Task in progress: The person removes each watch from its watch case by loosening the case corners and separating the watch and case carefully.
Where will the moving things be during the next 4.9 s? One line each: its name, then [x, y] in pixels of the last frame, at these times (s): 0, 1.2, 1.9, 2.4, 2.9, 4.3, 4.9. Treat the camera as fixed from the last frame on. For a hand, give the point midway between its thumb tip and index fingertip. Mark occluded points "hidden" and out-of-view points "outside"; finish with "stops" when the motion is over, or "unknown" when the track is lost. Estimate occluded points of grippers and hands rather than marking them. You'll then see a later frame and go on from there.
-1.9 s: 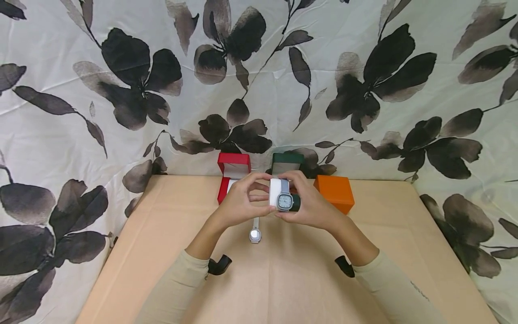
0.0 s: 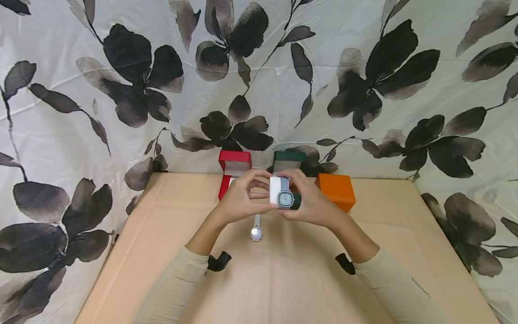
blue wristwatch: [285, 197] [285, 199] [286, 198] [287, 197] [288, 199] [292, 203] [290, 216]
white watch cushion: [276, 190] [275, 190] [275, 191] [274, 191] [276, 191] [265, 182] [267, 181]
left hand: [279, 192] [277, 192] [277, 192] [276, 191] [278, 192] [266, 183] [268, 182]
right hand: [283, 195] [284, 195] [284, 195] [285, 194] [287, 194] [293, 198] [292, 212]

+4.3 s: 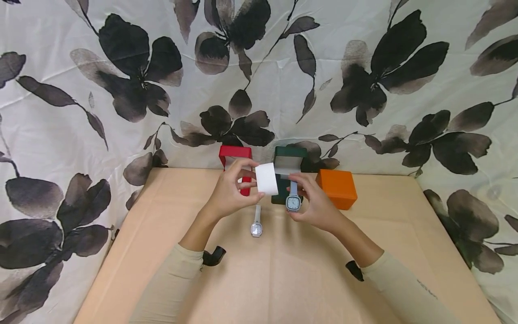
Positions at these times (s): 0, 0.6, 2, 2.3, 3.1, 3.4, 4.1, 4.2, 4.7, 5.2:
blue wristwatch: [293, 201] [291, 213] [285, 224] [284, 228] stops
white watch cushion: [266, 179] [269, 178] [270, 181] [267, 184] [267, 185] [268, 182] [269, 172] [269, 172] [273, 171] [276, 174]
left hand: [267, 180] [269, 179] [270, 181] [269, 184] [269, 185] [268, 182] [271, 173] [271, 173] [274, 171] [279, 174]
right hand: [294, 195] [293, 209] [286, 222] [285, 226] [285, 228] [285, 227] [294, 206] [297, 202] [306, 189] [307, 186]

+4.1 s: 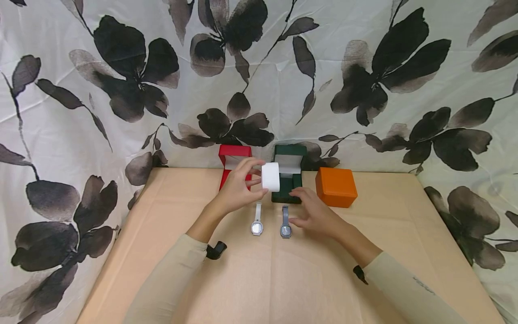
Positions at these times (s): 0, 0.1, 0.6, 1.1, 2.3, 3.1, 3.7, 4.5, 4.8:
white watch cushion: [270, 176] [270, 177] [274, 175] [276, 179] [281, 183] [287, 185] stops
left hand: [272, 178] [272, 177] [275, 174] [280, 177] [285, 179] [291, 181] stops
right hand: [296, 208] [298, 204] [307, 190] stops

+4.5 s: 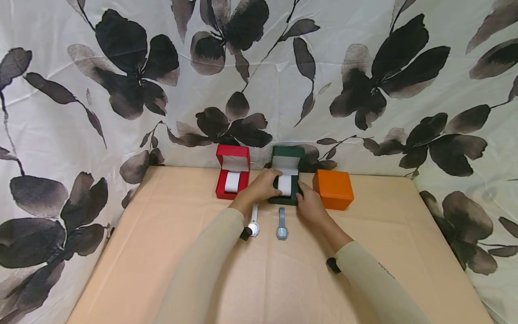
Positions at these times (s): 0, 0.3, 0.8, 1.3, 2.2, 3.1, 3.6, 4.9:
left hand: [289, 183] [289, 184] [289, 185] [289, 185] [288, 181] [311, 190] [323, 195] [330, 208]
right hand: [304, 187] [304, 187] [304, 187] [303, 187] [312, 184] [337, 181] [347, 182] [347, 194]

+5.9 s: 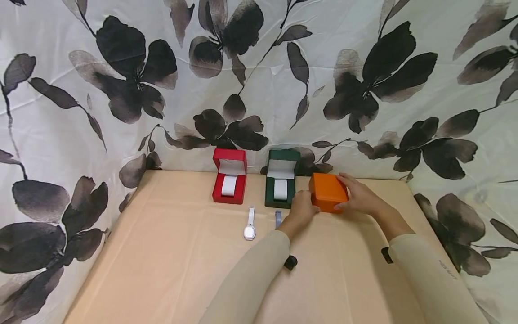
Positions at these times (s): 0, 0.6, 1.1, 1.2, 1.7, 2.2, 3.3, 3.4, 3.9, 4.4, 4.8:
right hand: [342, 191] [343, 192] [343, 190] [343, 190] [342, 186] [341, 182] [343, 173] [343, 172] [344, 163] stops

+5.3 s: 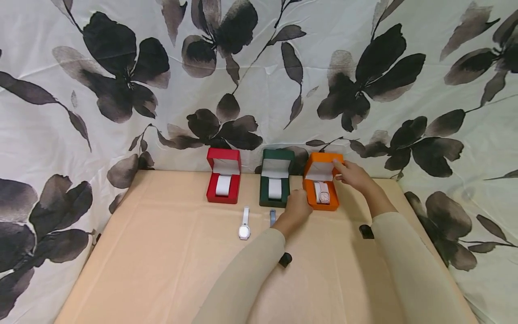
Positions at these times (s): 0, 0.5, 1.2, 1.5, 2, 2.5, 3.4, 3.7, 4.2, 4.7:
left hand: [316, 206] [317, 201] [326, 192] [327, 194] [327, 194] [327, 197] stops
right hand: [341, 163] [346, 169] [341, 186] [339, 191] [340, 193] [341, 195] stops

